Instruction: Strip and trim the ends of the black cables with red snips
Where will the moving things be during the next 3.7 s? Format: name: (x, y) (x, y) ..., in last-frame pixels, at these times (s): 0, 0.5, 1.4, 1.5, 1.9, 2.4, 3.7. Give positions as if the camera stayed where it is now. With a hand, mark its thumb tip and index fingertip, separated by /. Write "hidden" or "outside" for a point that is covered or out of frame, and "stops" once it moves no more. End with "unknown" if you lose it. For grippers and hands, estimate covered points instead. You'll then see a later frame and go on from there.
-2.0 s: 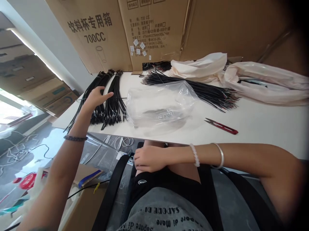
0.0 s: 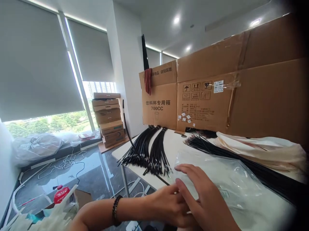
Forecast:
long black cable: (129, 138) (137, 162) (176, 173) (177, 173) (197, 186) (198, 189) (193, 172)
left hand: (193, 211)/(191, 209) (168, 177)/(178, 181) (157, 168)/(171, 166) (162, 168)/(173, 166) (190, 183)/(195, 178) (188, 186)/(189, 206) (188, 174)/(185, 171)
right hand: (180, 177)/(175, 170) (238, 186)/(230, 176) (242, 196)/(239, 199) (243, 198)/(242, 200) (241, 200)/(243, 205) (215, 184)/(219, 192) outside

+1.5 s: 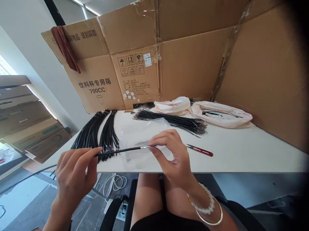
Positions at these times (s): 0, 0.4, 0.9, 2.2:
long black cable: (104, 154) (121, 157) (122, 158) (130, 143)
left hand: (95, 156)/(103, 149) (120, 156)/(124, 149) (118, 160)/(123, 174) (125, 147)/(125, 145)
right hand: (151, 146)/(149, 148) (148, 149)/(147, 152) (130, 147)/(131, 153) (199, 146)/(203, 148)

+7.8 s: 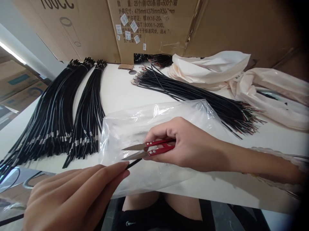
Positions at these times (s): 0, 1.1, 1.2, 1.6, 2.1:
long black cable: hidden hidden (105, 170) (99, 182) (113, 177)
red snips: (150, 149) (132, 132) (164, 135) (144, 202) (154, 169)
right hand: (144, 158)/(145, 156) (119, 183)/(136, 169) (144, 150)/(138, 142) unknown

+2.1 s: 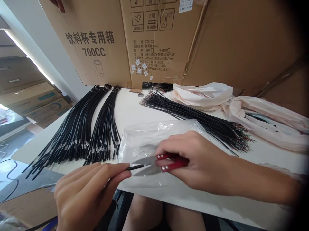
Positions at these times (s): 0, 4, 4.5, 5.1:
long black cable: (133, 167) hidden (39, 43) hidden
red snips: (160, 163) (168, 107) hidden hidden
right hand: (159, 162)/(164, 169) (161, 114)/(172, 117) unknown

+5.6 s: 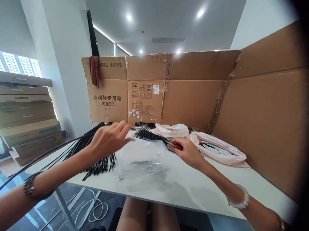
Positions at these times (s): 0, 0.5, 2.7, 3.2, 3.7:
long black cable: (58, 146) (91, 157) hidden hidden (128, 168)
red snips: (175, 145) (169, 161) (140, 157) (139, 157) (138, 157)
left hand: (134, 133)/(126, 129) (124, 164)/(119, 169) unknown
right hand: (166, 144)/(173, 150) (169, 162)/(167, 163) (139, 157)/(143, 159) stops

